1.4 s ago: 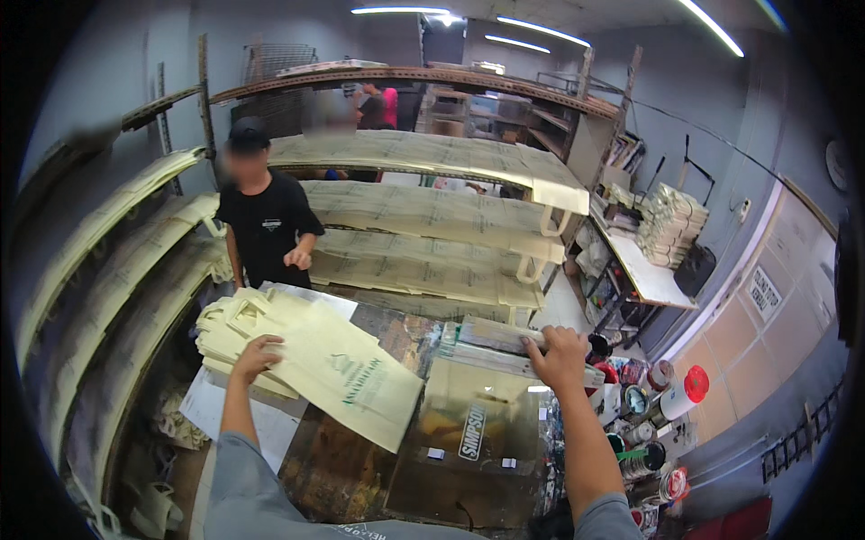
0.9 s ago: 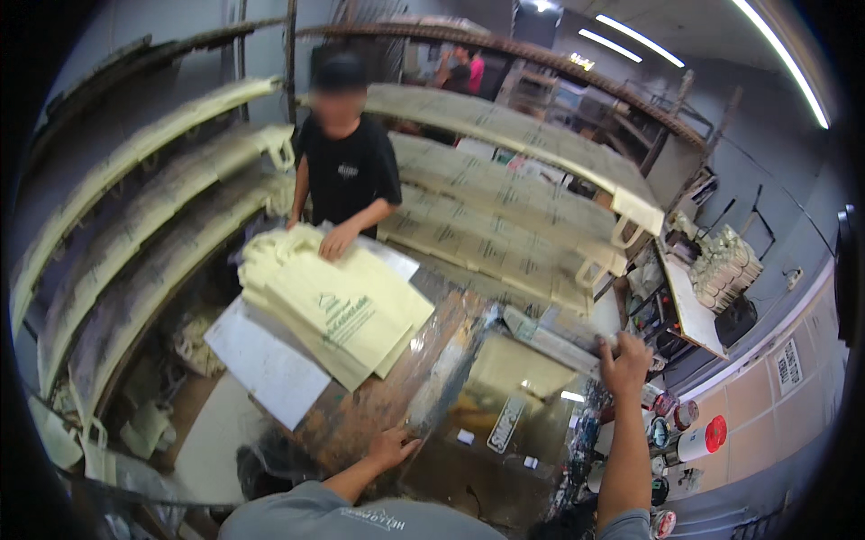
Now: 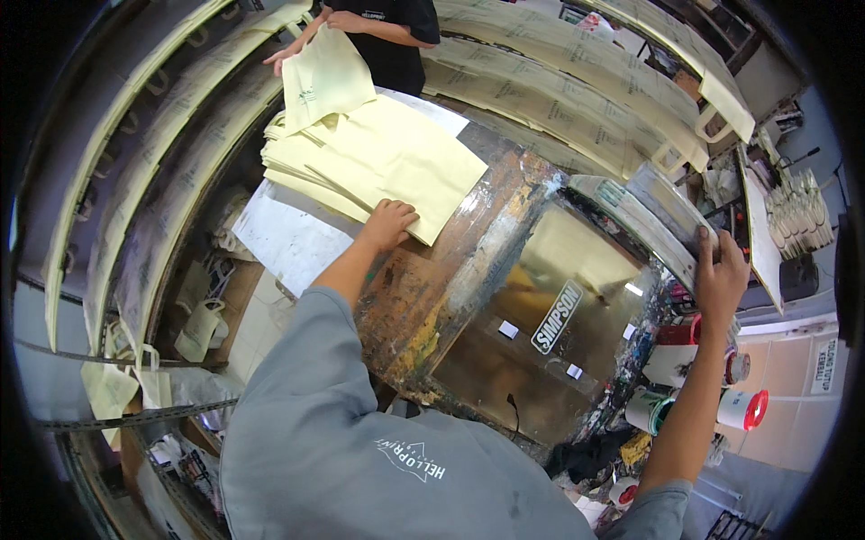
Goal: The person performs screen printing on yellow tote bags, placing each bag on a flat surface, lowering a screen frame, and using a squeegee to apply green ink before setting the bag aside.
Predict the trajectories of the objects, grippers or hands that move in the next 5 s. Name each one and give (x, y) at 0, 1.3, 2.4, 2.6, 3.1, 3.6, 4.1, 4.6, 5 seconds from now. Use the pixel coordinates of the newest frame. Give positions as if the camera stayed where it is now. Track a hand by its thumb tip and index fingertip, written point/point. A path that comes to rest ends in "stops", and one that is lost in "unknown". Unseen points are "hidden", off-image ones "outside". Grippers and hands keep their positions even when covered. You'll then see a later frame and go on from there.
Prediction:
screen printing frame: (638, 232) (636, 244) (670, 260) (668, 251) (651, 243) (604, 281) (612, 285) (637, 250) (643, 258)
wooden squeegee: (670, 209) (653, 213) (671, 217) (663, 210) (662, 222) (601, 277) (595, 297) (653, 219) (649, 223)
yellow tote bag: (395, 162) (394, 135) (574, 291) (569, 289) (564, 295) (566, 341) (566, 341) (561, 294) (566, 295)
left hand: (405, 238)/(414, 218) (391, 177)/(412, 162) (565, 381)/(580, 336) (555, 383)/(567, 333) (557, 393)/(567, 341) (488, 245)/(520, 263) (508, 295)/(524, 286) (487, 295)/(477, 280) (498, 285)/(479, 261)
right hand: (702, 234)/(715, 238) (689, 239)/(703, 253) (699, 228)/(707, 251) (700, 223)/(707, 239) (695, 230)/(702, 250) (624, 314)/(650, 293) (612, 323)/(639, 317) (678, 248)/(699, 253) (676, 249)/(693, 262)

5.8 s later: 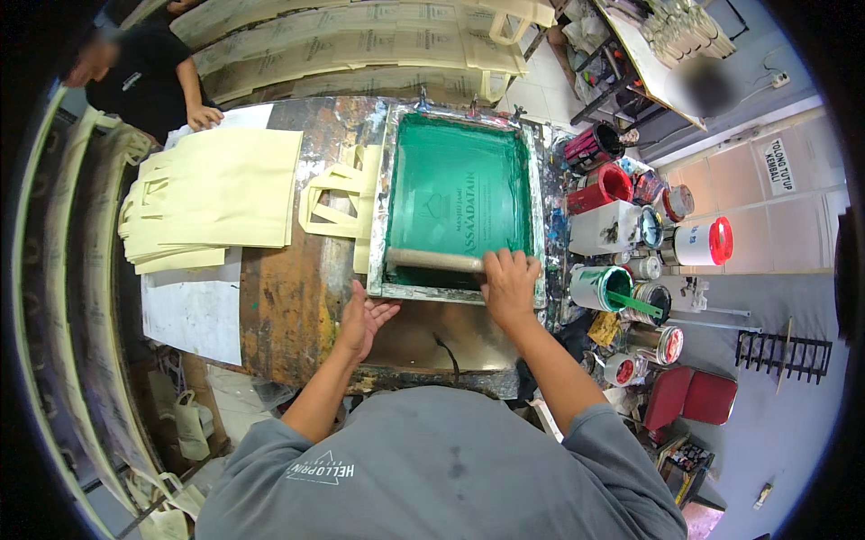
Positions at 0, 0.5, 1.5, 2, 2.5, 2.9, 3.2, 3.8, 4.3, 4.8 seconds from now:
screen printing frame: (457, 202) (454, 208) (457, 210) (457, 210) (457, 210) (456, 208) (455, 206) (472, 149) (464, 126) (485, 142)
wooden squeegee: (453, 265) (452, 141) (456, 143) (452, 211) (448, 260) (441, 278) (442, 278) (465, 107) (468, 81) (467, 98)
yellow tote bag: (362, 205) (362, 205) (362, 205) (362, 205) (362, 205) (362, 205) (362, 205) (362, 205) (439, 215) (317, 209)
left hand: (352, 281)/(380, 282) (362, 288)/(380, 312) (456, 147)/(426, 139) (451, 217)/(420, 205) (444, 272)/(418, 255) (386, 310)/(367, 266) (385, 309)/(368, 268) (391, 219)/(345, 193) (354, 248)/(345, 248) (210, 218)/(204, 214)
right hand: (483, 278)/(486, 257) (486, 163)/(488, 137) (481, 162)/(482, 138) (479, 227)/(479, 203) (474, 279)/(476, 256) (454, 297)/(475, 273) (455, 297)/(478, 275) (509, 111)/(550, 122) (510, 83)/(552, 96) (509, 103)/(548, 113)

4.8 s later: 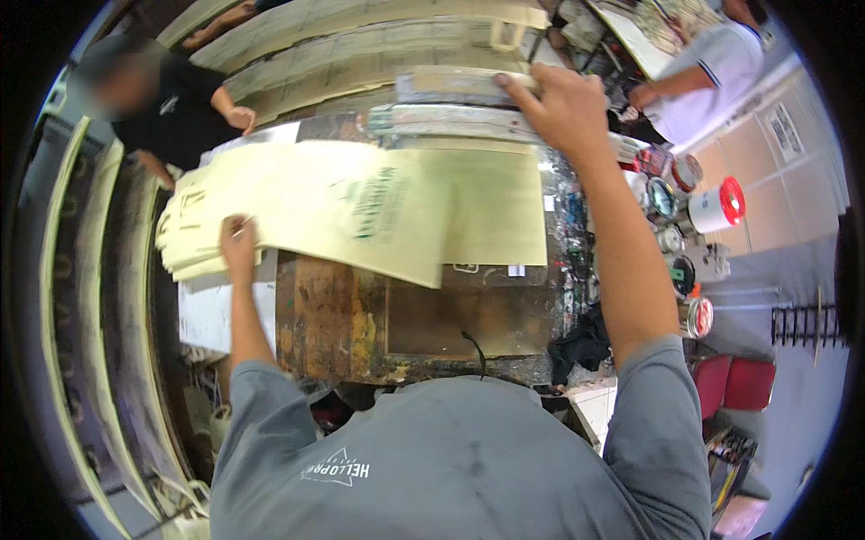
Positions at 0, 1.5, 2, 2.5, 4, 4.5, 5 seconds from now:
screen printing frame: (487, 126) (482, 186) (474, 192) stops
wooden squeegee: (462, 86) (470, 220) (466, 210) (471, 226) (469, 200) (475, 242) (472, 255)
yellow tote bag: (345, 209) (116, 179) (116, 179) (116, 179) hidden hidden hidden
left hand: (245, 224)/(239, 221) (352, 250)/(404, 253) (371, 252)/(415, 250) (375, 260)/(415, 259) (467, 207)/(441, 199) (471, 252)/(449, 226) (423, 296)/(397, 259)
right hand: (497, 83)/(535, 90) (507, 238)/(511, 206) (508, 235)/(513, 205) (511, 248)/(510, 224) (499, 206)/(495, 193) (502, 257)/(501, 236) (484, 268)/(506, 252)

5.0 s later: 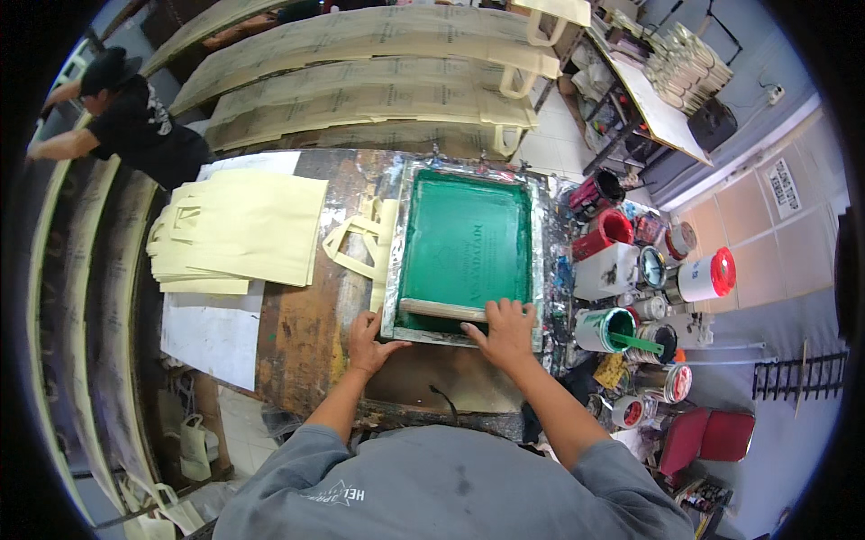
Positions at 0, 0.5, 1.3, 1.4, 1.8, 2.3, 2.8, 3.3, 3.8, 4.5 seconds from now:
screen printing frame: (465, 254) (467, 199) (463, 175) (468, 169) (470, 190) (463, 171) (470, 244) (467, 255) stops
wooden squeegee: (457, 312) (468, 169) (469, 141) (475, 134) (469, 154) (470, 132) (463, 244) (458, 307) (459, 193) (459, 238)
yellow tote bag: (383, 250) (383, 250) (456, 237) (455, 239) (311, 233) (241, 195) (241, 195) (241, 195) (241, 195) hidden
yellow tote bag: hidden (467, 308) (467, 308) (467, 308) (467, 308) (453, 265) (378, 248) stops
left hand: (405, 344)/(383, 306) (409, 265)/(366, 244) (397, 277)/(393, 276) (400, 250)/(396, 250) (214, 238)/(213, 237) (489, 368)/(481, 318) (341, 283)/(403, 275) (368, 314)/(401, 319) (393, 315)/(407, 345) (455, 246)/(429, 236)
right hand: (467, 326)/(491, 311) (505, 179)/(546, 178) (510, 142)/(550, 152) (513, 140)/(552, 148) (502, 156)/(543, 165) (504, 130)/(552, 152) (504, 269)/(515, 234) (491, 324)/(490, 300) (490, 210)/(486, 186) (486, 248)/(483, 232)

